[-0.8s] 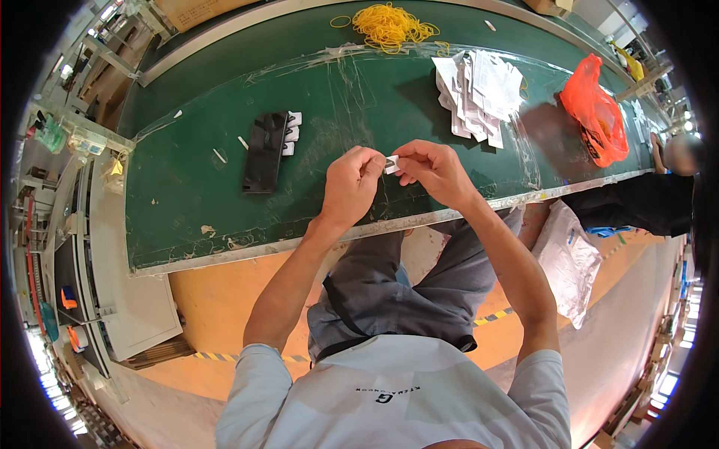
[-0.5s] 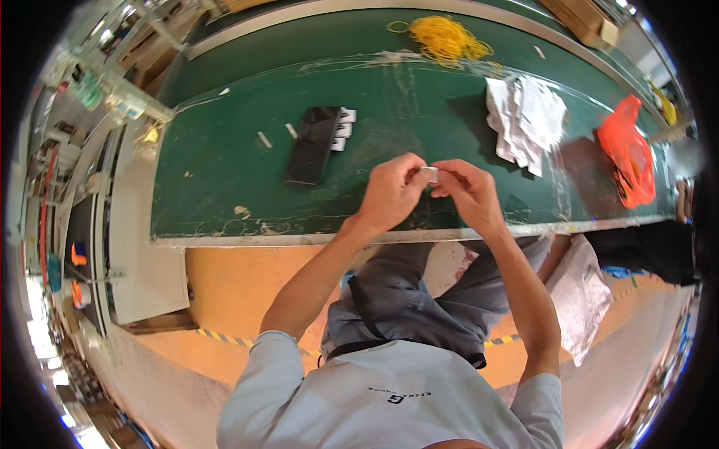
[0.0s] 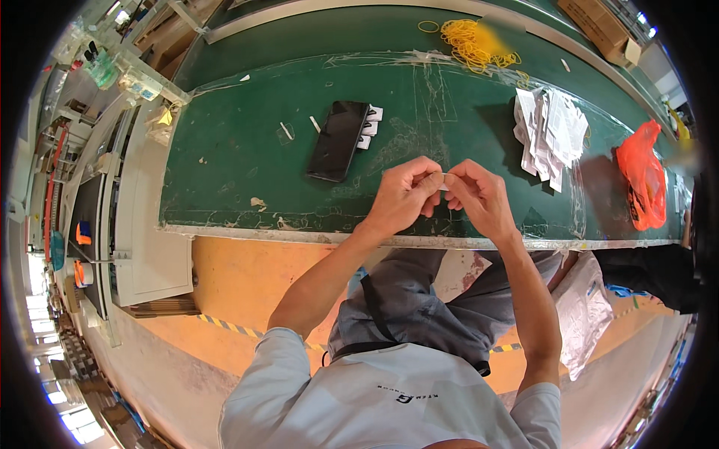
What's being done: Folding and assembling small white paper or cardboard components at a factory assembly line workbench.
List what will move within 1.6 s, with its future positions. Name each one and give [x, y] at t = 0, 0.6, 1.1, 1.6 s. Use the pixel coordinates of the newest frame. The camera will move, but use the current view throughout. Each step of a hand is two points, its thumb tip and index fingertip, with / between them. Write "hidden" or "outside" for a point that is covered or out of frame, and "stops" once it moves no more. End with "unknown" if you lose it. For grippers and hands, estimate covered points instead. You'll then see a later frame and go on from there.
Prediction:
small folded white paper piece: [444, 182] [397, 172] [379, 163] [368, 151]
left hand: [441, 177]/[441, 186] [394, 165]/[394, 164] [340, 183]/[332, 162] [347, 180]/[344, 165]
right hand: [451, 178]/[450, 182] [408, 179]/[411, 186] [386, 158]/[394, 168] [369, 146]/[378, 155]

